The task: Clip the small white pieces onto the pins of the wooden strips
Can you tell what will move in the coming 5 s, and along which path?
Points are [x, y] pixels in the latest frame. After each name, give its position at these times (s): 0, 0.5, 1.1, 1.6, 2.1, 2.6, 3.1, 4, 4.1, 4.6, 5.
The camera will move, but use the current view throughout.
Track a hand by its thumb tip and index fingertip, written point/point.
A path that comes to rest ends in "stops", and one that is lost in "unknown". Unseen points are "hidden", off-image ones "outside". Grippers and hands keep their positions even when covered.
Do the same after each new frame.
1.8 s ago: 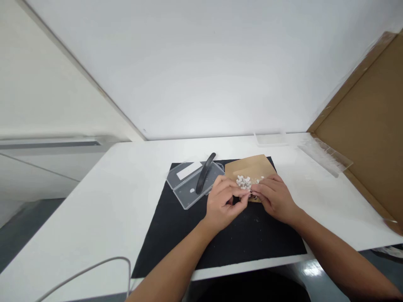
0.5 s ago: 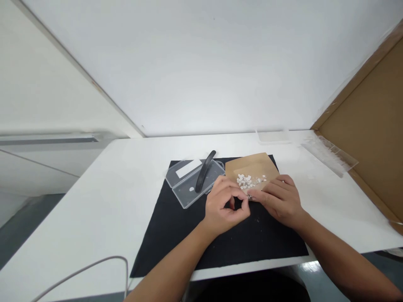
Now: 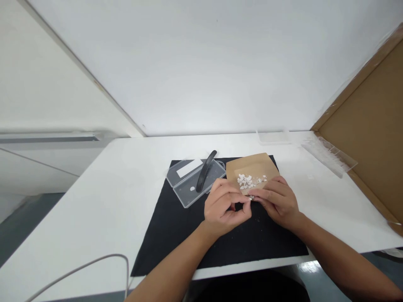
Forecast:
small metal pin with white piece: [251, 197] [253, 196] [253, 193] [259, 180] [260, 176] hidden hidden hidden hidden hidden hidden
left hand: [249, 196]/[250, 201] [250, 196]/[252, 198] [249, 193]/[252, 195] [241, 181]/[242, 182] [243, 187]/[242, 183] [238, 183]/[235, 187] [250, 200]/[250, 194] [245, 198]/[245, 198] [243, 197]/[244, 196] stops
right hand: [255, 196]/[248, 192] [255, 195]/[249, 193] [254, 193]/[249, 191] [262, 184]/[258, 183] [265, 179]/[261, 176] [257, 185]/[255, 184] [250, 196]/[250, 197] [252, 201]/[247, 190] stops

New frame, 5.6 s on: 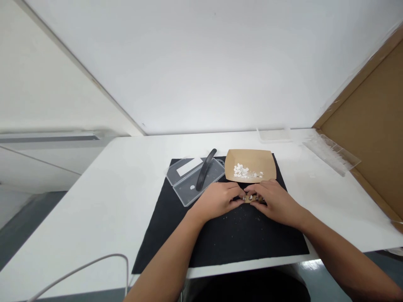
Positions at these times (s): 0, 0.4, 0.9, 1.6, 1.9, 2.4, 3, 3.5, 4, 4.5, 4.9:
left hand: [244, 200]/[243, 198] [243, 201]/[244, 200] [245, 204]/[247, 200] [245, 205]/[247, 194] [245, 205]/[246, 197] [248, 198]/[255, 193] [250, 198]/[255, 196] [249, 199]/[250, 200] [249, 194]/[251, 194] [250, 194]/[252, 194] [252, 196]/[251, 195]
right hand: [251, 201]/[245, 193] [251, 204]/[247, 198] [252, 205]/[247, 198] [251, 203]/[254, 202] [251, 199]/[251, 200] [255, 195]/[255, 198] [254, 198]/[255, 199] [251, 200]/[252, 202] [254, 193]/[252, 199] [256, 192]/[253, 198] [258, 192]/[258, 202]

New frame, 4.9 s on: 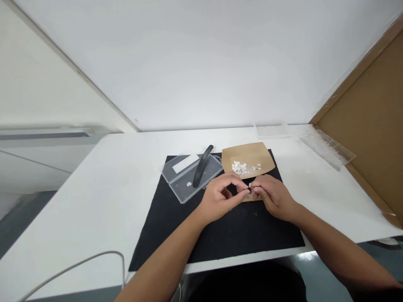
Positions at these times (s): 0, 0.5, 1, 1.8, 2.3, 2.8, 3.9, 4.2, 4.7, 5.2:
right hand: [255, 188]/[255, 197] [253, 190]/[255, 204] [253, 190]/[257, 205] [254, 187]/[258, 205] [254, 188]/[258, 205] [252, 189]/[259, 207] [250, 195]/[251, 188] [252, 189]/[251, 191] stops

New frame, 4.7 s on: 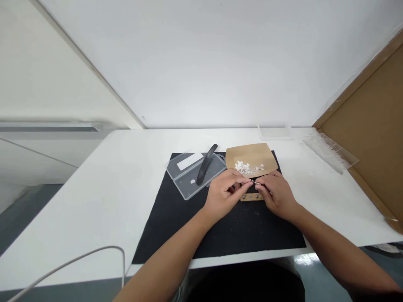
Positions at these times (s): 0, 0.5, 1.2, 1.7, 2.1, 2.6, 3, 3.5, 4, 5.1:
left hand: [250, 184]/[252, 182] [248, 185]/[251, 184] [248, 186]/[250, 186] [251, 186]/[250, 187] [252, 187]/[252, 187] [252, 188]/[253, 186] [251, 188]/[253, 186] [250, 191]/[249, 192] [251, 191]/[248, 193] [254, 193]/[255, 189]
right hand: [256, 185]/[254, 188] [254, 186]/[254, 189] [252, 188]/[254, 191] [254, 187]/[253, 194] [256, 186]/[254, 194] [255, 189]/[255, 190] [255, 187]/[256, 188] [254, 189]/[254, 190] [255, 191]/[252, 193] [259, 189]/[259, 200]

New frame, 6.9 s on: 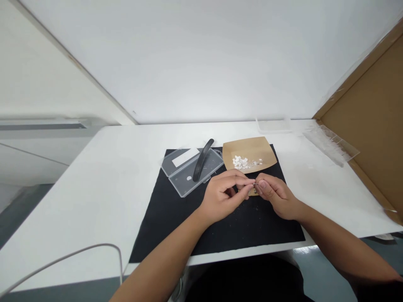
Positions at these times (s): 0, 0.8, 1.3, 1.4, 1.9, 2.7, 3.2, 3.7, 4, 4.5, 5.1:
left hand: [251, 188]/[256, 184] [249, 189]/[250, 190] [247, 192]/[246, 195] [248, 193]/[246, 196] [250, 192]/[249, 191] [247, 189]/[248, 190] [247, 190]/[246, 191] [253, 195]/[249, 192] [254, 196]/[248, 194] [252, 187]/[246, 190] [253, 194]/[256, 187]
right hand: [259, 183]/[262, 197] [255, 188]/[255, 196] [252, 189]/[254, 199] [253, 188]/[255, 200] [257, 184]/[261, 198] [254, 184]/[259, 197] [254, 184]/[259, 198] [255, 184]/[255, 197] [253, 189]/[254, 199] [254, 192]/[250, 197] [255, 188]/[253, 196]

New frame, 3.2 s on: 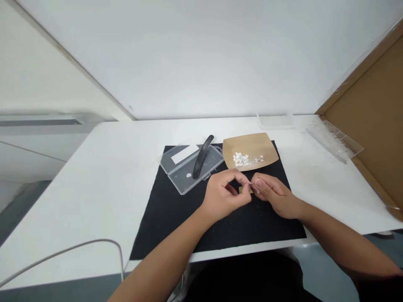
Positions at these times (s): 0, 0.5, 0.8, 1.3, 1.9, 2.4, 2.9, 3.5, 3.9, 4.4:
small metal pin with white piece: [251, 185] [252, 186] [251, 189] [253, 189] [256, 187] [254, 186] [254, 180] [253, 177] [252, 178] [252, 183]
left hand: [248, 188]/[247, 189] [254, 193]/[250, 190] [256, 194]/[249, 192] [253, 185]/[247, 188] [254, 193]/[257, 185] [253, 185]/[252, 186] [238, 168]/[241, 167] [233, 162]/[238, 161] [252, 187]/[255, 174] [252, 186]/[257, 179]
right hand: [255, 181]/[260, 196] [256, 182]/[256, 195] [255, 187]/[255, 197] [255, 190]/[251, 195] [256, 186]/[254, 194] [255, 187]/[249, 192] [253, 183]/[247, 183] [254, 179]/[250, 178] [254, 182]/[246, 180] [255, 184]/[250, 187]

